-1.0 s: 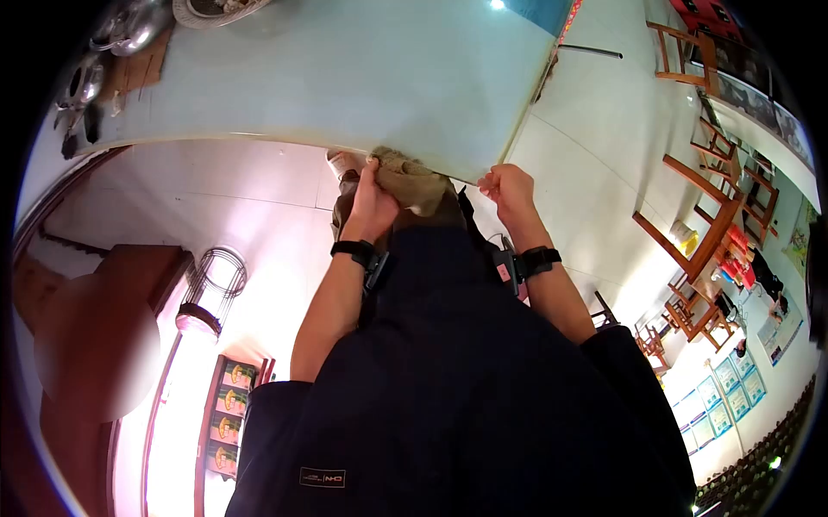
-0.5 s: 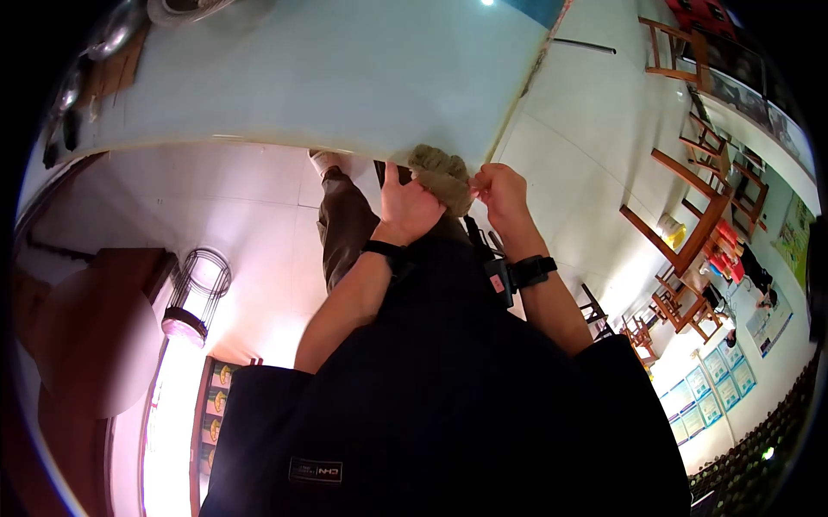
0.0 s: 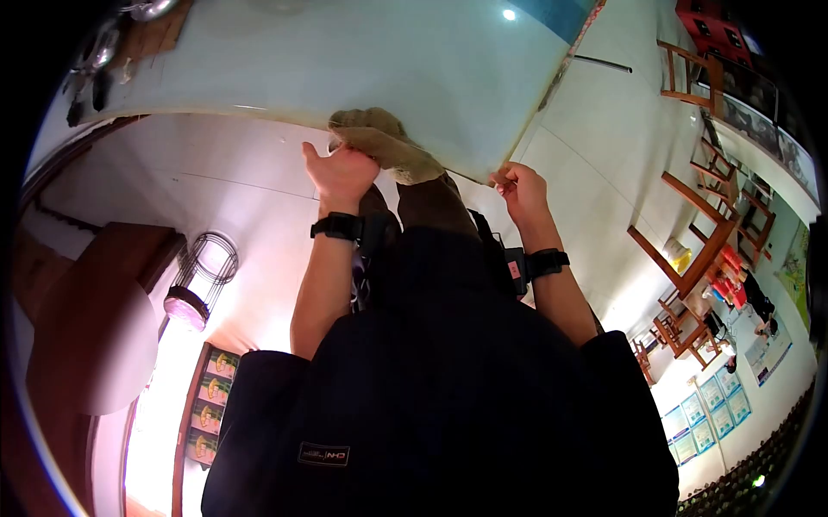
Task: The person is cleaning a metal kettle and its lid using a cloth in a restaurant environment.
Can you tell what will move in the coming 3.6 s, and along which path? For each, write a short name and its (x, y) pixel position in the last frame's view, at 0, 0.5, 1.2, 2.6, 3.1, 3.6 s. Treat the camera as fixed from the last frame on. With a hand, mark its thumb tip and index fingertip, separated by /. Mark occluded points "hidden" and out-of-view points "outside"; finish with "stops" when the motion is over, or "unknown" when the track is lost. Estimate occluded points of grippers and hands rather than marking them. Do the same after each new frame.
olive-brown cleaning cloth: (383, 143) (416, 152) (360, 131) (266, 112) (239, 103) (167, 148)
left hand: (308, 138)/(361, 116) (378, 143)/(411, 128) (292, 134)/(342, 112) (229, 112)/(234, 114) (198, 86)/(217, 82) (122, 162)/(136, 145)
right hand: (509, 169)/(506, 167) (511, 161)/(508, 166) (510, 162)/(508, 164) (530, 165)/(530, 170) (530, 165)/(530, 171) (524, 162)/(522, 167)

